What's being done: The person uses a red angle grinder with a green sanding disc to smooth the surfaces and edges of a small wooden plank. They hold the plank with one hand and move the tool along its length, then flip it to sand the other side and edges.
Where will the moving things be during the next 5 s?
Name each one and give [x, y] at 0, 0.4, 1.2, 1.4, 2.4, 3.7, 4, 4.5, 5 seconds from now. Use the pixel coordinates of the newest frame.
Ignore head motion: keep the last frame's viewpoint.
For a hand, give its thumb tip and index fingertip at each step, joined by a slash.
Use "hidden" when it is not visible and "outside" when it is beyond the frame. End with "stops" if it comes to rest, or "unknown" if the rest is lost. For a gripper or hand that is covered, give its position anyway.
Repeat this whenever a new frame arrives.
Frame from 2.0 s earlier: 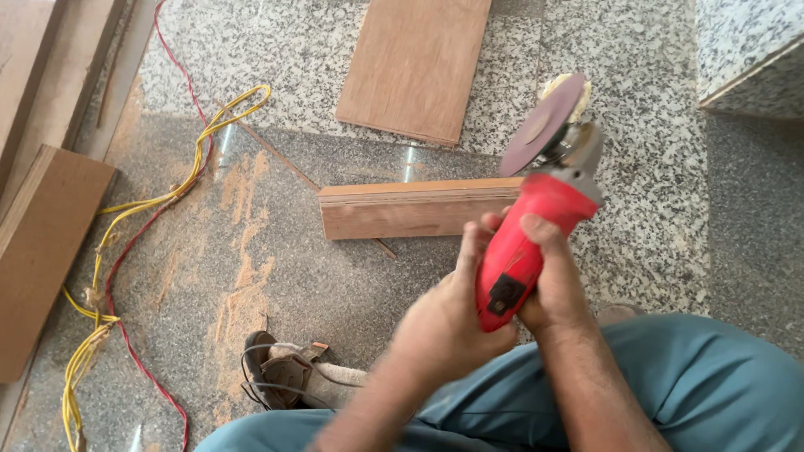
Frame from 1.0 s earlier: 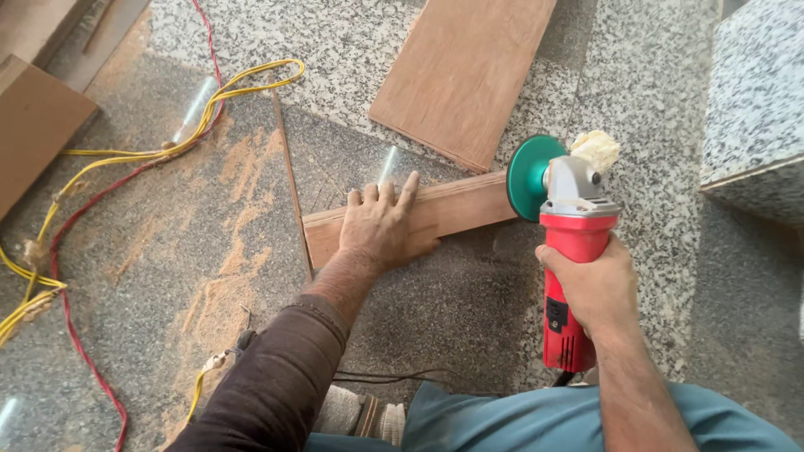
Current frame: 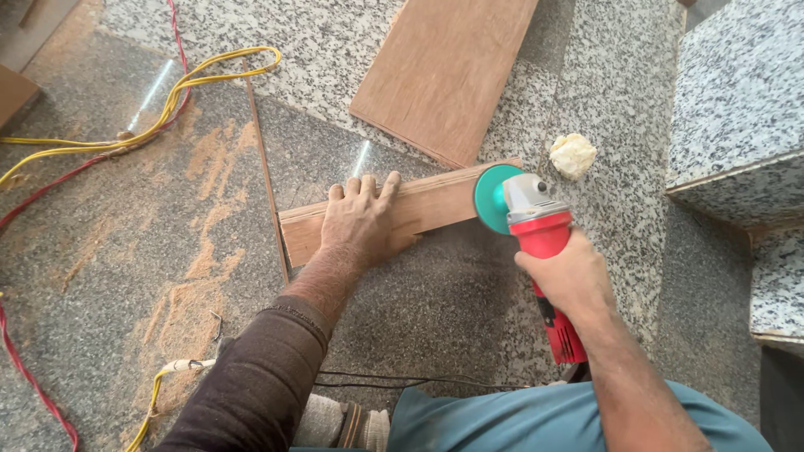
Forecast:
red angle grinder with green sanding disc: [543, 246] [530, 249] [554, 239] [552, 239] [604, 224] [568, 243] [557, 234] [571, 237] [607, 226]
right hand: [518, 257]/[556, 240] [511, 266]/[545, 241] [531, 252]/[566, 234] [530, 253]/[566, 235] [575, 233]/[604, 230] [543, 257]/[579, 235] [535, 248]/[566, 234] [545, 252]/[583, 237] [575, 233]/[595, 235]

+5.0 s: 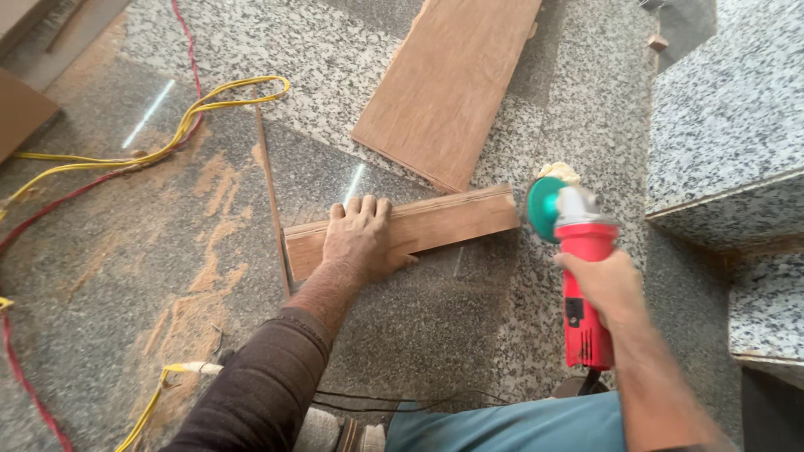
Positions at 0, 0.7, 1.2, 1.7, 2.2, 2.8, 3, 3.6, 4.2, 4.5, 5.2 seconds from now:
red angle grinder with green sanding disc: [587, 252] [599, 247] [572, 254] [573, 248] [435, 244] [148, 213] [115, 209] [106, 232] [102, 236] [108, 222] [173, 237]
small L-shaped wooden plank: [403, 230] [416, 236] [459, 249] [459, 249] [459, 249] [402, 228] [410, 242] [445, 274] [416, 261] [446, 253] [396, 235]
left hand: [411, 264]/[380, 207] [327, 231]/[301, 223] [550, 343]/[502, 315] [545, 368]/[519, 328] [481, 299]/[436, 261] [156, 236]/[229, 208] [141, 219]/[205, 207] [157, 237]/[202, 216] [150, 240]/[196, 222] [155, 234]/[205, 218] [210, 232]/[237, 225]
right hand: [558, 258]/[576, 260] [577, 245]/[584, 238] [568, 261]/[535, 237] [586, 329]/[511, 279] [413, 329]/[426, 278] [385, 257]/[377, 189] [380, 274]/[365, 206] [453, 288]/[435, 278] [406, 225]/[420, 234] [475, 225]/[465, 241] [414, 243]/[433, 235]

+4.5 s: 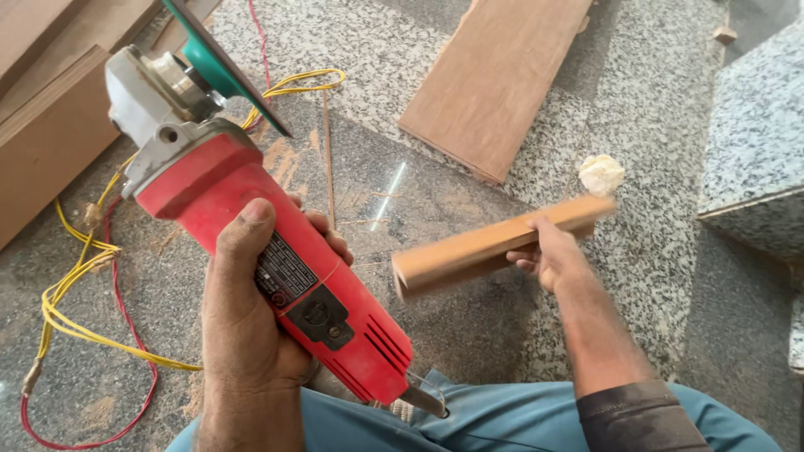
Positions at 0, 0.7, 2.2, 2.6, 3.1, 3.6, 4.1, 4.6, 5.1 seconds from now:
red angle grinder with green sanding disc: [230, 205] [268, 216] [451, 246] [453, 246] [440, 239] [479, 257] [474, 258] [432, 230] [444, 242]
small L-shaped wooden plank: [505, 246] [456, 228] [519, 224] [519, 224] [519, 224] [519, 224] [519, 224] [513, 228] [511, 229]
left hand: [257, 212]/[290, 204] [291, 212]/[311, 210] [471, 261]/[450, 255] [473, 259]/[451, 252] [472, 249]/[447, 246] [508, 279]/[467, 254] [495, 277]/[463, 247] [455, 245]/[423, 228] [467, 258]/[435, 236]
right hand: [536, 219]/[526, 235] [474, 236]/[494, 230] [426, 323]/[419, 309] [426, 320]/[420, 307] [423, 315]/[417, 302] [442, 326]/[441, 304] [558, 288]/[572, 258] [552, 278]/[557, 273] [548, 274]/[553, 273]

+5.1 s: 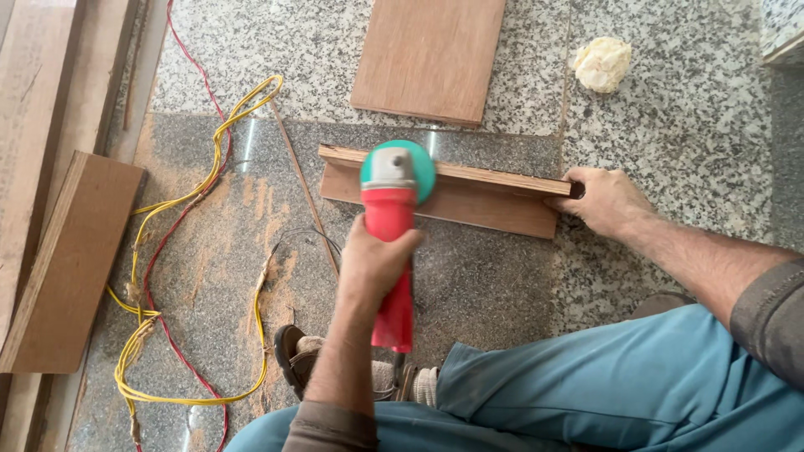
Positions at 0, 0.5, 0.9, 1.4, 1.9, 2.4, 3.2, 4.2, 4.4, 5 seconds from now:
red angle grinder with green sanding disc: [391, 227] [397, 229] [330, 216] [315, 218] [316, 219] [320, 218] [344, 225] [365, 227] [434, 244] [437, 246]
small L-shaped wooden plank: [442, 191] [441, 193] [437, 196] [431, 200] [433, 199] [436, 201] [438, 196] [429, 196] [427, 198] [422, 195]
left hand: [415, 238]/[384, 222] [422, 242]/[391, 223] [354, 218]/[333, 213] [340, 219]/[322, 216] [341, 221]/[322, 217] [346, 220]/[328, 214] [370, 230]/[344, 222] [386, 242]/[361, 227] [452, 261]/[416, 232] [456, 264]/[420, 234]
right hand: [552, 199]/[564, 193] [555, 201]/[564, 186] [552, 203]/[565, 189] [555, 207]/[566, 188] [555, 208]/[564, 186] [557, 208]/[567, 186] [554, 207]/[563, 186] [541, 204]/[555, 190] [539, 205]/[555, 189] [533, 204]/[550, 195]

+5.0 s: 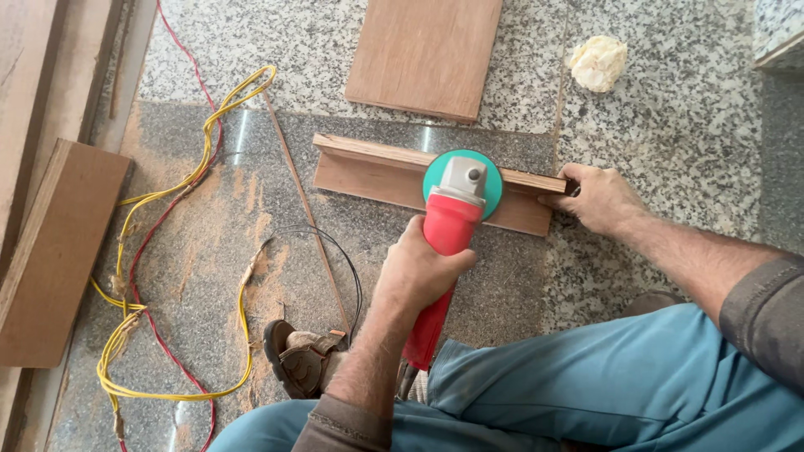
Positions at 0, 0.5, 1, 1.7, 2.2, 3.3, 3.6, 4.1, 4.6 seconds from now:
red angle grinder with green sanding disc: [447, 236] [454, 234] [384, 223] [410, 221] [467, 230] [456, 215] [425, 208] [424, 220] [422, 213]
small L-shaped wooden plank: [435, 185] [433, 182] [401, 169] stops
left hand: [467, 255]/[431, 224] [473, 256]/[437, 222] [412, 233]/[379, 219] [441, 230]/[406, 218] [493, 244]/[452, 219] [482, 229]/[441, 203] [452, 220]/[416, 201] [449, 235]/[416, 217] [451, 227]/[416, 212]
right hand: [544, 198]/[560, 189] [540, 196]/[561, 189] [526, 174]/[534, 161] [422, 323]/[429, 292] [434, 328]/[433, 306] [430, 310]/[430, 294] [408, 304]/[411, 290] [404, 319]/[408, 297] [412, 316]/[418, 297]

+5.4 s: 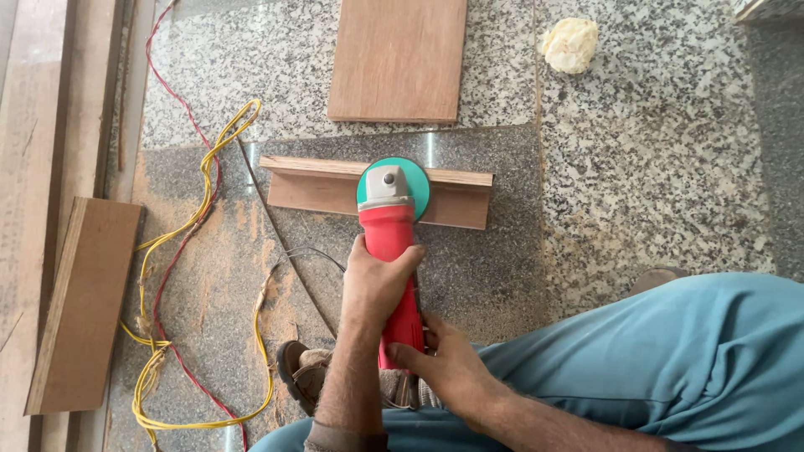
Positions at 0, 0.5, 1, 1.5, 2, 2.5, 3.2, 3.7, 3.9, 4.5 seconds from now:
red angle grinder with green sanding disc: [389, 242] [398, 244] [461, 250] [232, 284] [201, 310] [199, 308] [205, 325] [213, 326] [252, 325] [304, 323]
small L-shaped wooden plank: [374, 192] [374, 192] [374, 192] [374, 192] [350, 220] [317, 178] [255, 342] [429, 140] [462, 92] [390, 186]
left hand: [420, 250]/[388, 238] [428, 254]/[397, 244] [478, 276]/[442, 238] [268, 288]/[274, 281] [226, 307]/[237, 293] [233, 321]/[240, 297] [231, 334]/[237, 308] [243, 339]/[249, 312] [289, 354]/[285, 314] [342, 349]/[327, 298]
right hand: [394, 348]/[399, 328] [402, 350]/[410, 324] [413, 353]/[420, 324] [448, 242]/[488, 213] [463, 192]/[473, 180] [459, 25]/outside [404, 241]/[333, 182] [491, 83]/[500, 48] [505, 78]/[524, 57] [470, 122]/[449, 76]

